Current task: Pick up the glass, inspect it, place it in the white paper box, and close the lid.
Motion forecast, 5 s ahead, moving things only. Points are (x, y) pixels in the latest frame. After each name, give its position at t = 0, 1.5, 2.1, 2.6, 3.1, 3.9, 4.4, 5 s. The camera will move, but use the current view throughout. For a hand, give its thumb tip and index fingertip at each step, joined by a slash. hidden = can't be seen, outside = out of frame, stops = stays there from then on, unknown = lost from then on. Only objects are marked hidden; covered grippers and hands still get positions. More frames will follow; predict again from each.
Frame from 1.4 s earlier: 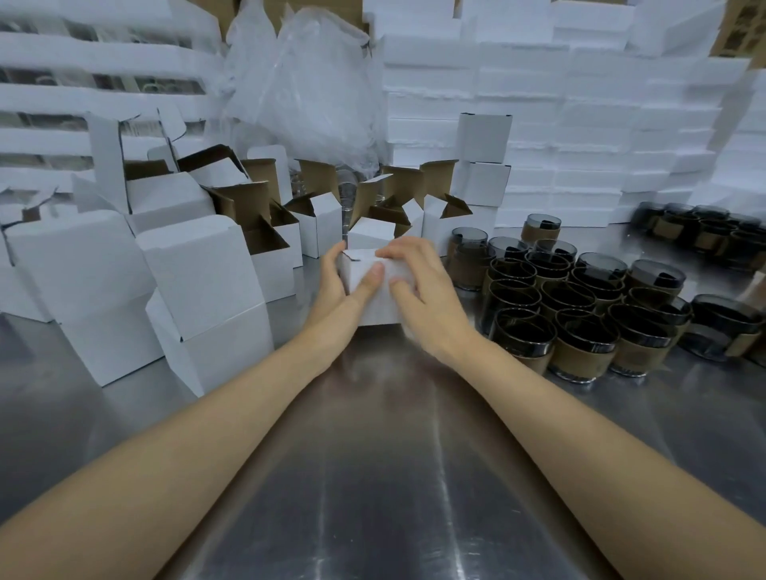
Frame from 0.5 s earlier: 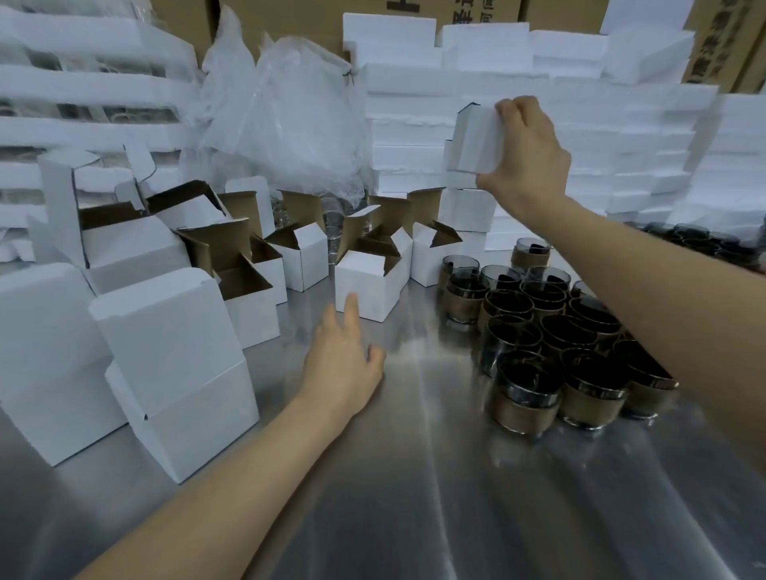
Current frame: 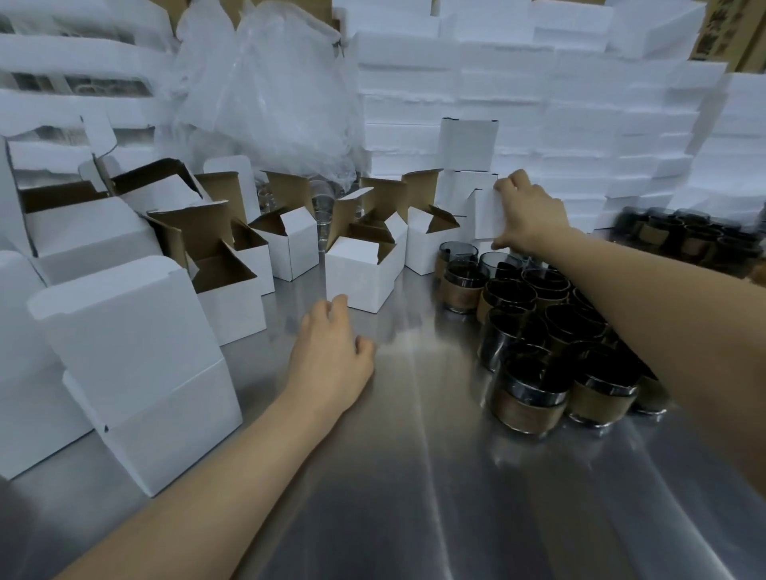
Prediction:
white paper box: (490, 213) (492, 237) stops
white paper box: (361, 265) (355, 263) (349, 310) (357, 320) (360, 321) (344, 312) (326, 306) (336, 301)
dark glass with brown sleeve: (530, 393) (530, 393) (530, 393) (530, 393) (530, 393) (420, 377) (393, 332) (411, 303)
left hand: (358, 326)/(343, 288) (331, 309)/(320, 281) (349, 283)/(302, 262) (310, 286)/(297, 251) (342, 291)/(321, 299) (330, 282)/(271, 274) (323, 282)/(263, 277) (326, 289)/(288, 273)
right hand: (495, 249)/(504, 190) (332, 285)/(362, 241) (380, 316)/(367, 273) (375, 295)/(401, 269) (380, 295)/(372, 309) (387, 335)/(385, 324) (362, 350)/(407, 283) (361, 328)/(421, 254)

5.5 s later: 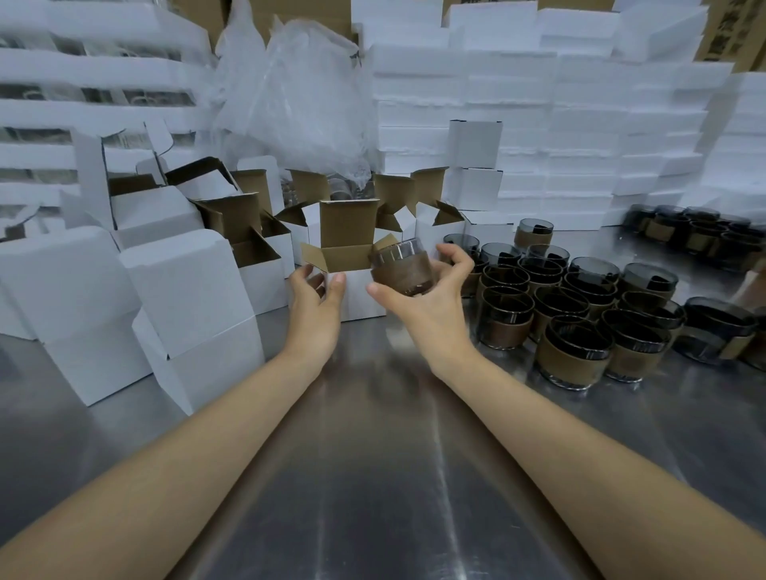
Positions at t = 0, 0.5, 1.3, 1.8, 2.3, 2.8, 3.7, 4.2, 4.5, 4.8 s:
white paper box: (354, 280) (351, 279) (353, 279) (351, 279) (350, 279) (351, 277) (388, 298) stops
dark glass with brown sleeve: (402, 269) (388, 262) (413, 273) (401, 276) (384, 279) (388, 273) (409, 251) (410, 252) (396, 274) (386, 281)
left hand: (338, 266)/(311, 257) (333, 266)/(310, 259) (332, 267)/(309, 259) (331, 267)/(310, 260) (332, 268)/(304, 257) (361, 295)/(348, 255) (399, 301)/(384, 276) (399, 305)/(389, 294) (403, 305)/(386, 298) (390, 293)/(351, 238)
right hand: (368, 287)/(430, 245) (405, 256)/(379, 258) (410, 271)/(376, 279) (426, 252)/(372, 266) (365, 280)/(386, 244) (363, 302)/(392, 243) (376, 271)/(414, 236) (379, 258)/(411, 260) (383, 267)/(397, 285) (443, 254)/(457, 229)

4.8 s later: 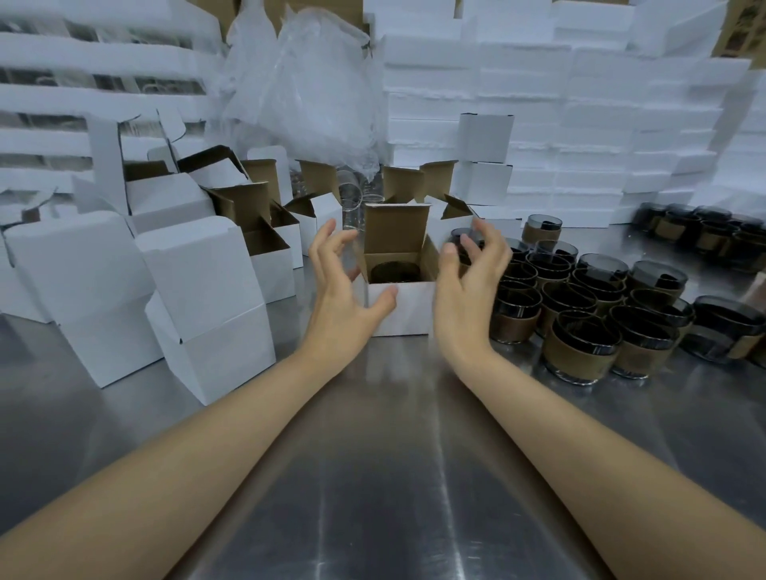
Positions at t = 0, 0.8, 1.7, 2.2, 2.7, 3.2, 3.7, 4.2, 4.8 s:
white paper box: (399, 295) (401, 301) (389, 300) (390, 298) (384, 285) (369, 281) (376, 278) stops
white paper box: (402, 191) (402, 191) (402, 191) (402, 191) (402, 191) (402, 191) (402, 191) (353, 220) (374, 172)
white paper box: (448, 219) (448, 219) (448, 219) (448, 219) (448, 219) (448, 219) (428, 208) (414, 215) (417, 201)
left hand: (399, 285)/(361, 228) (373, 270)/(360, 236) (373, 265)/(377, 257) (373, 276)/(373, 247) (388, 284)/(349, 244) (394, 289)/(331, 250) (400, 292)/(337, 249) (403, 292)/(342, 249) (399, 289)/(350, 241)
right hand: (452, 247)/(467, 222) (425, 260)/(445, 223) (396, 272)/(385, 262) (407, 279)/(385, 271) (436, 263)/(417, 258) (412, 240)/(422, 217) (391, 225)/(397, 204) (365, 263)/(353, 213) (415, 188)/(405, 182)

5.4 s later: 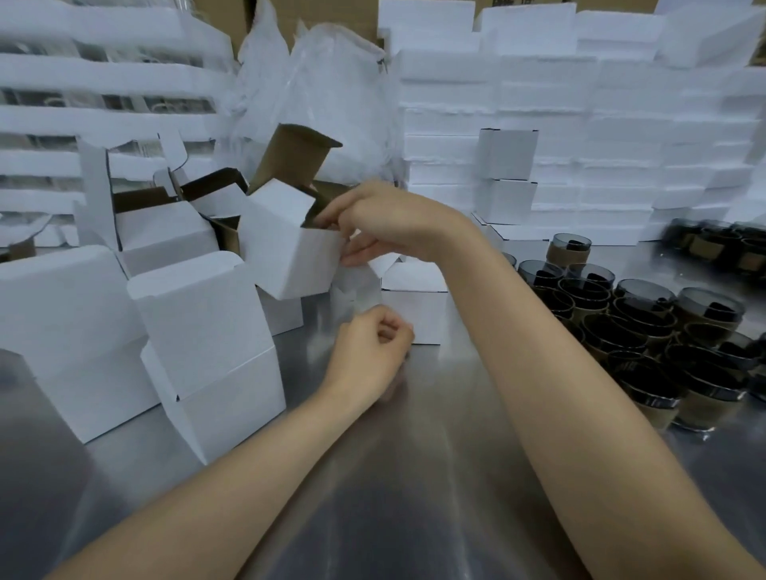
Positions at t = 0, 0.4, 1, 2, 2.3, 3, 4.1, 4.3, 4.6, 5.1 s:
white paper box: (415, 303) (415, 303) (415, 303) (415, 303) (422, 273) (446, 248) stops
white paper box: (291, 239) (303, 335) stops
white paper box: (354, 275) (356, 249) (356, 249) (356, 249) (356, 249) (376, 263) (395, 287) (388, 288) (413, 299) (401, 308)
left hand: (405, 324)/(407, 336) (394, 324)/(396, 292) (409, 331)/(400, 289) (402, 338)/(404, 305) (407, 339)/(412, 307) (399, 337)/(404, 329) (396, 328)/(363, 272) (402, 315)/(350, 265) (420, 313)/(385, 264) (372, 290)/(364, 286)
right hand: (354, 228)/(315, 230) (427, 204)/(406, 208) (397, 236)/(412, 224) (404, 231)/(423, 226) (422, 273)/(422, 245) (384, 240)/(375, 237) (401, 282)/(400, 258) (409, 276)/(404, 248) (433, 301)/(426, 266) (432, 292)/(428, 255)

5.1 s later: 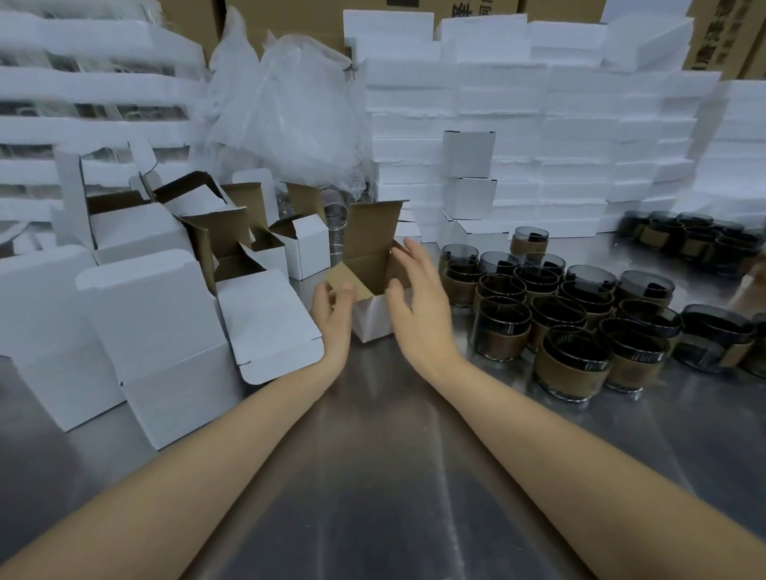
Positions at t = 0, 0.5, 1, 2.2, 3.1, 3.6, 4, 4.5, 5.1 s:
white paper box: (370, 298) (373, 298) (363, 300) (359, 292) (352, 285) stops
dark glass with brown sleeve: (502, 329) (502, 329) (502, 329) (430, 279) (392, 278) (386, 278) (388, 278) (392, 276) (403, 268)
left hand: (342, 282)/(335, 280) (344, 285)/(329, 268) (355, 283)/(329, 263) (372, 329)/(337, 255) (391, 332)/(362, 261) (384, 323)/(346, 260) (382, 324)/(367, 272) (383, 324)/(371, 270) (392, 334)/(375, 259)
right hand: (395, 280)/(391, 247) (385, 275)/(394, 289) (397, 275)/(417, 279) (400, 288)/(455, 254) (400, 300)/(409, 240) (378, 302)/(400, 246) (385, 300)/(397, 243) (388, 300)/(406, 242) (389, 296)/(424, 251)

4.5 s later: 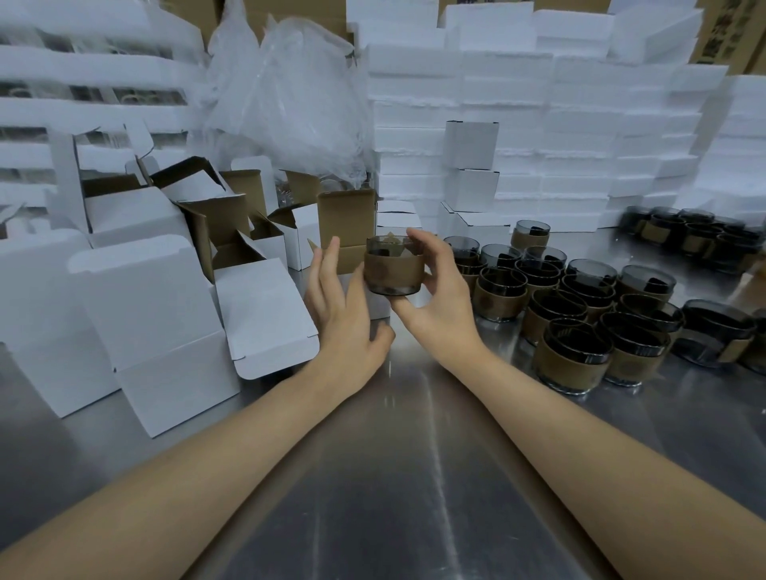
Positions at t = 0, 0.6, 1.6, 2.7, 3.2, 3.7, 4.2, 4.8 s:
white paper box: (352, 275) (352, 275) (352, 275) (352, 275) (352, 275) (352, 275) (352, 275) (391, 289)
dark glass with brown sleeve: (394, 265) (404, 258) (407, 261) (401, 261) (392, 266) (415, 250) (407, 236) (409, 245)
left hand: (383, 315)/(372, 260) (392, 325)/(376, 249) (395, 328)/(386, 252) (387, 325)/(367, 245) (383, 321)/(361, 240) (376, 320)/(380, 275) (380, 326)/(383, 286) (385, 322)/(397, 286)
right hand: (388, 291)/(407, 232) (389, 286)/(425, 242) (383, 289)/(423, 231) (399, 285)/(415, 229) (406, 255)/(391, 256) (445, 236)/(386, 266) (438, 234)/(426, 254) (424, 227)/(416, 232)

